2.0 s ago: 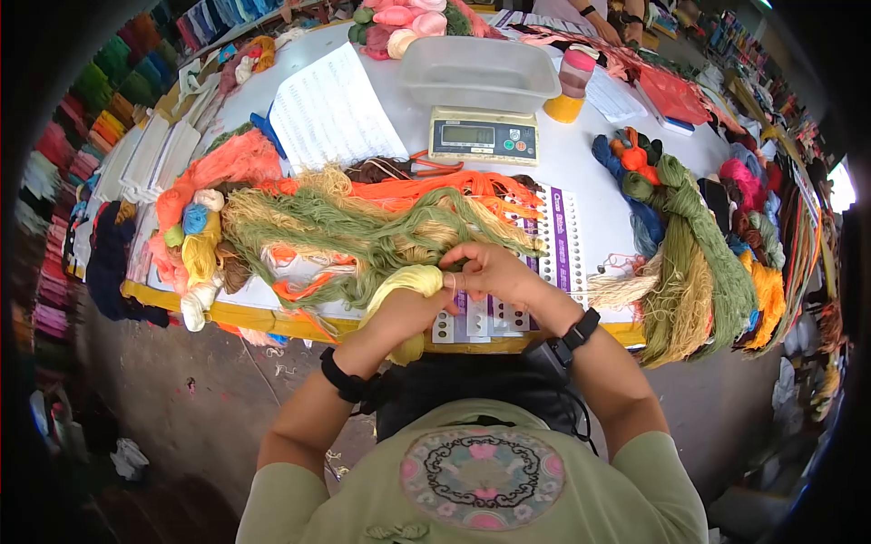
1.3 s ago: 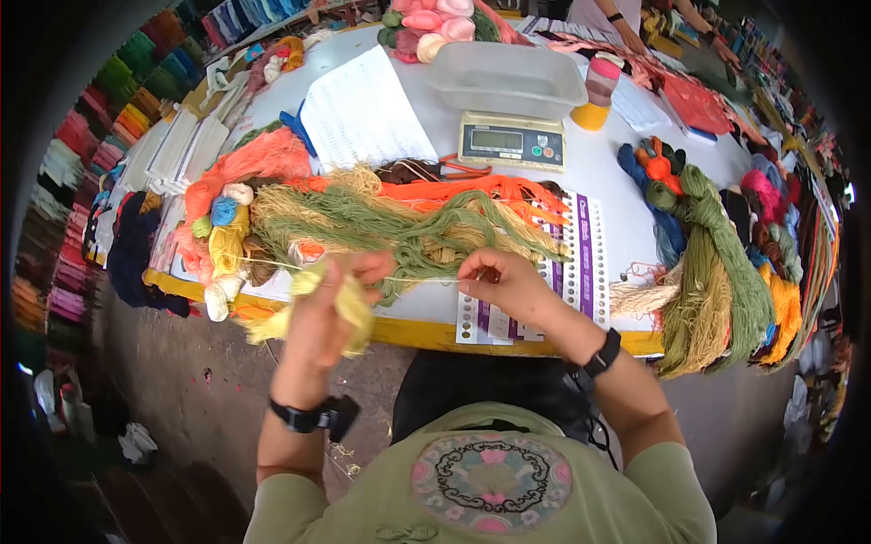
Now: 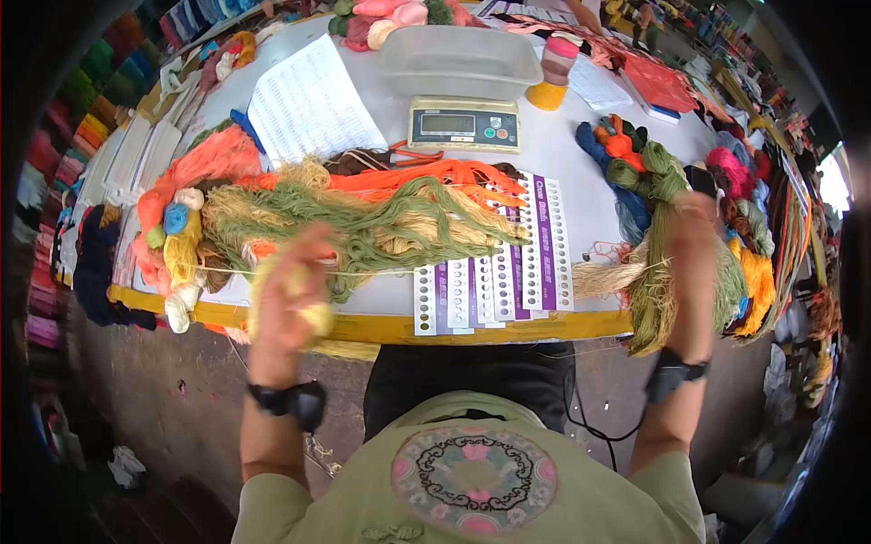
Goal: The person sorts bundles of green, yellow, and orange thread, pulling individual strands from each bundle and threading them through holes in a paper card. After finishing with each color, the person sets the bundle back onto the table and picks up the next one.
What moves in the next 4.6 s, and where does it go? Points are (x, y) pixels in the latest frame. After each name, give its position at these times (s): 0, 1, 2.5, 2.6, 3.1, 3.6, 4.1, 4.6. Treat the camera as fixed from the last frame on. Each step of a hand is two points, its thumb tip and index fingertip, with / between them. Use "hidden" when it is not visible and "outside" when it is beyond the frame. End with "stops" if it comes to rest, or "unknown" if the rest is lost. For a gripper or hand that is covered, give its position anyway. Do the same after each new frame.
pale yellow thread bundle: (293, 299) (385, 261) (415, 286) (411, 286) (357, 271) (430, 255) (415, 253) (449, 263)
left hand: (291, 247)/(319, 237) (427, 253)/(433, 251) (412, 226)/(454, 216) (394, 217)/(432, 212) (399, 253)/(414, 240) (484, 259)/(478, 262) (462, 246)/(463, 244) (493, 267)/(486, 261)
right hand: (675, 227)/(673, 207) (469, 260)/(473, 260) (458, 271)/(455, 271) (467, 271)/(464, 270) (615, 230)/(605, 224) (498, 254)/(499, 249) (495, 253)/(501, 252) (494, 258)/(493, 252)

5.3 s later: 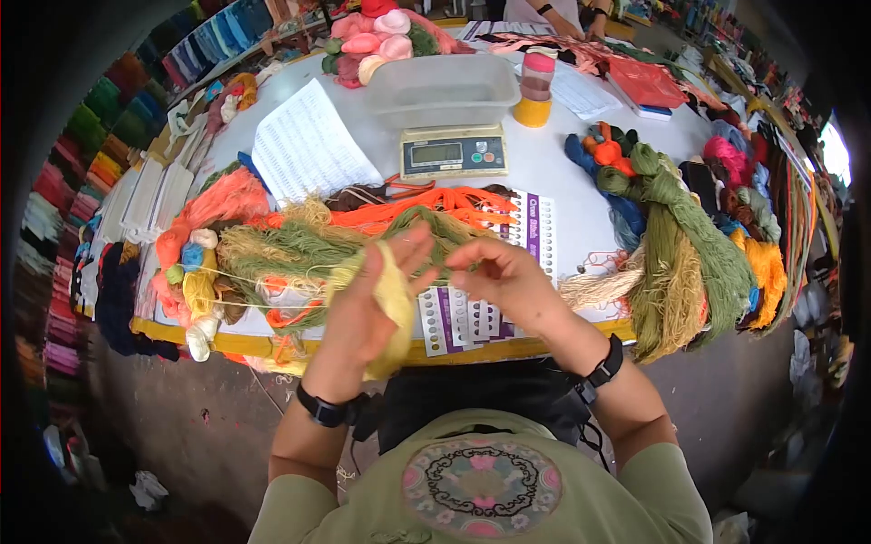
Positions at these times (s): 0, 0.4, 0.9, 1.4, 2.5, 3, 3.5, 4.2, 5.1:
pale yellow thread bundle: (391, 299) (419, 301) (415, 287) (341, 312) (451, 274) (461, 274) (284, 315) (393, 316) (475, 263)
left hand: (373, 243)/(418, 235) (420, 251)/(463, 239) (460, 277)/(472, 266) (324, 256)/(350, 238) (491, 275)/(490, 283) (499, 289)/(501, 287) (270, 245)/(279, 259) (373, 252)/(402, 255) (508, 257)/(503, 266)
right hand: (453, 279)/(456, 274) (458, 286)/(455, 284) (488, 272)/(484, 278) (688, 231)/(684, 222) (501, 269)/(505, 264) (500, 271)/(495, 265) (501, 286)/(506, 276) (583, 245)/(578, 250) (523, 262)/(522, 255)

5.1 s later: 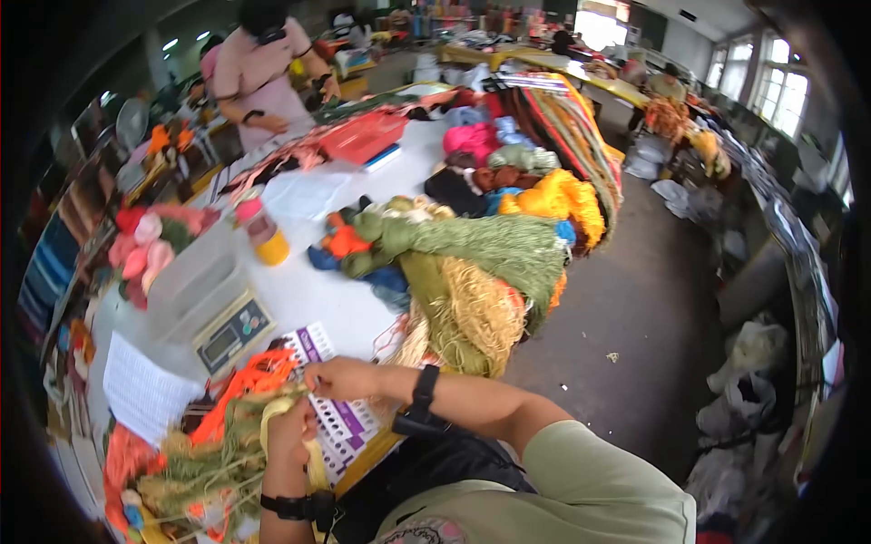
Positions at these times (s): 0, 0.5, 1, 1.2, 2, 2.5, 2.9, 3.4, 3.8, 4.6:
pale yellow thread bundle: (288, 419) (274, 428) (256, 426) (250, 441) (266, 439) (274, 438) (278, 430) (195, 533) outside outside
left hand: (308, 397)/(311, 405) (282, 404)/(283, 402) (269, 398)/(273, 392) (280, 417)/(282, 412) (304, 422)/(309, 435) (314, 408)/(313, 382) (316, 398)/(322, 392) (157, 492)/(160, 488) (214, 531)/(262, 538) outside/(184, 511)
right hand: (319, 394)/(316, 388) (321, 395)/(324, 393) (323, 392)/(321, 388) (320, 394)/(322, 390) (322, 395)/(324, 392) (319, 399)/(318, 390) (312, 396)/(308, 381) (319, 403)/(309, 387) (257, 541)/(223, 522) outside/(255, 539)

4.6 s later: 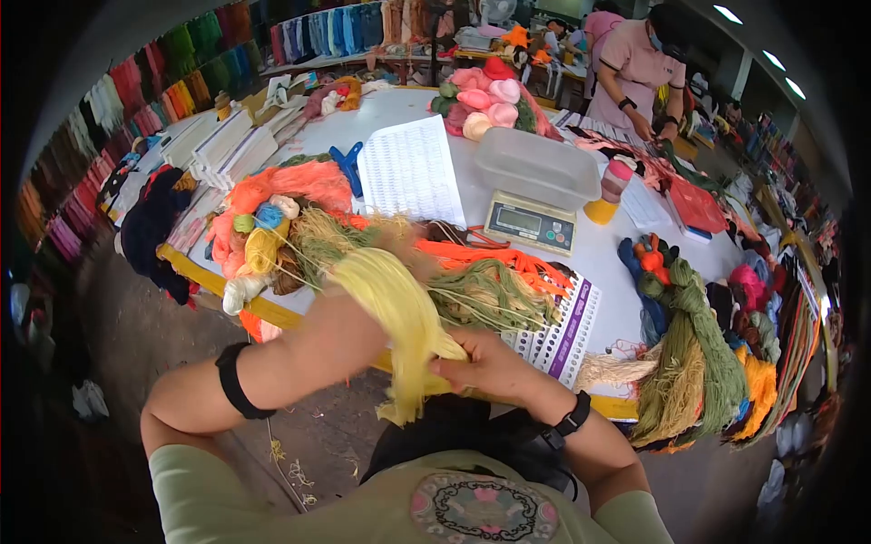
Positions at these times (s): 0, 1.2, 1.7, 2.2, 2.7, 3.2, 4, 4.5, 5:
pale yellow thread bundle: (397, 310) (766, 360) (708, 314) (702, 335) (696, 365) stops
bright orange thread bundle: (256, 188) (256, 188) (256, 188) (237, 172) (195, 279) (466, 343) (405, 353) (389, 364) (420, 404)
left hand: (408, 334)/(437, 280) (579, 361)/(602, 309) (332, 278)/(331, 264) (213, 170)/(207, 169) (144, 233)/(157, 219) (456, 315)/(452, 291) (377, 312)/(385, 295) (357, 328)/(359, 302) (362, 437)/(378, 427)
right hand: (431, 366)/(427, 360) (793, 355)/(788, 326) (692, 316)/(709, 306) (697, 334)/(717, 308) (588, 334)/(602, 295) (507, 356)/(508, 313) (461, 345)/(452, 320) (455, 368)/(439, 334) (451, 387)/(420, 294)

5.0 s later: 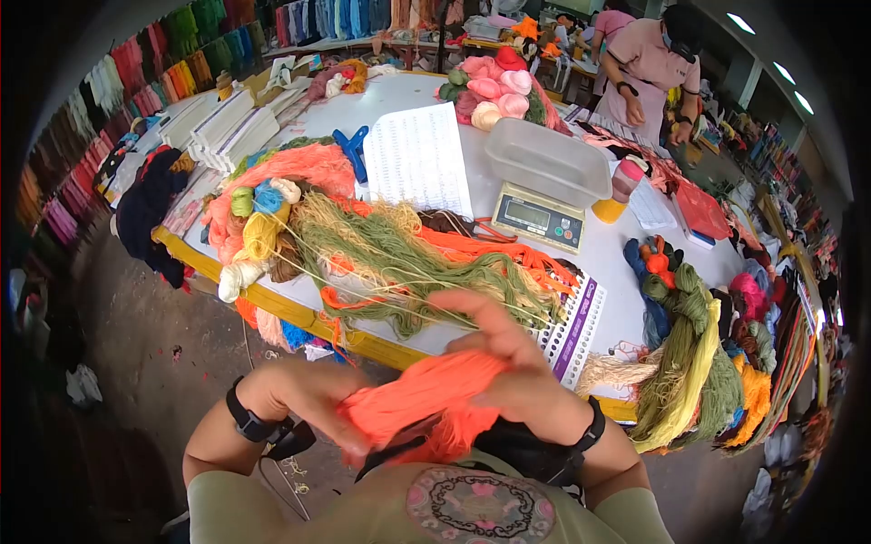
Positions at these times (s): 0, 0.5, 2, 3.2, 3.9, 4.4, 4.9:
bright orange thread bundle: (422, 401) (292, 419) (472, 336) (475, 337) (477, 339) (476, 339) (386, 359)
left hand: (369, 441)/(384, 430) (367, 390)/(367, 372) (538, 329)/(546, 324) (527, 322)/(541, 321) (533, 329)/(546, 324) (542, 328)/(552, 323) (259, 236)/(271, 233)
right hand: (469, 394)/(436, 293) (428, 389)/(414, 356) (557, 341)/(550, 340) (564, 336)/(555, 333) (558, 339)/(554, 340) (553, 344)/(543, 337) (720, 404)/(715, 402)

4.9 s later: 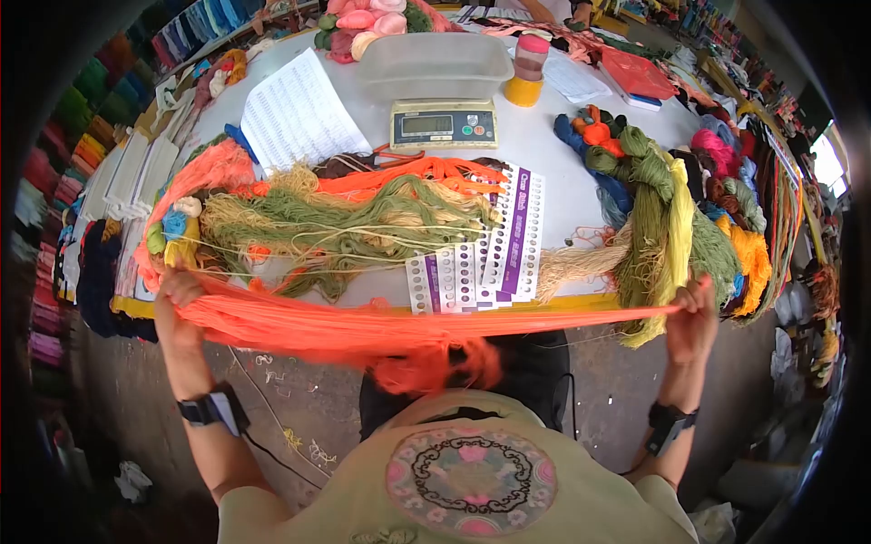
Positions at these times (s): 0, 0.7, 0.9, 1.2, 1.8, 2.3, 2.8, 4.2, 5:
bright orange thread bundle: (320, 330) (311, 302) (350, 289) (362, 283) (322, 286) (375, 283) (241, 321) (365, 272) (375, 274)
left hand: (167, 266)/(173, 259) (380, 273)/(388, 286) (407, 277)/(404, 293) (411, 268)/(413, 286) (360, 265)/(370, 273) (408, 282)/(415, 286) (183, 265)/(192, 267) (402, 254)/(414, 234) (393, 246)/(417, 239)
right hand: (714, 281)/(707, 279) (442, 263)/(442, 264) (424, 264)/(424, 264) (421, 261)/(425, 261) (421, 270)/(424, 260) (416, 271)/(417, 267) (419, 256)/(424, 259) (425, 252)/(423, 254) (419, 265)/(415, 262)

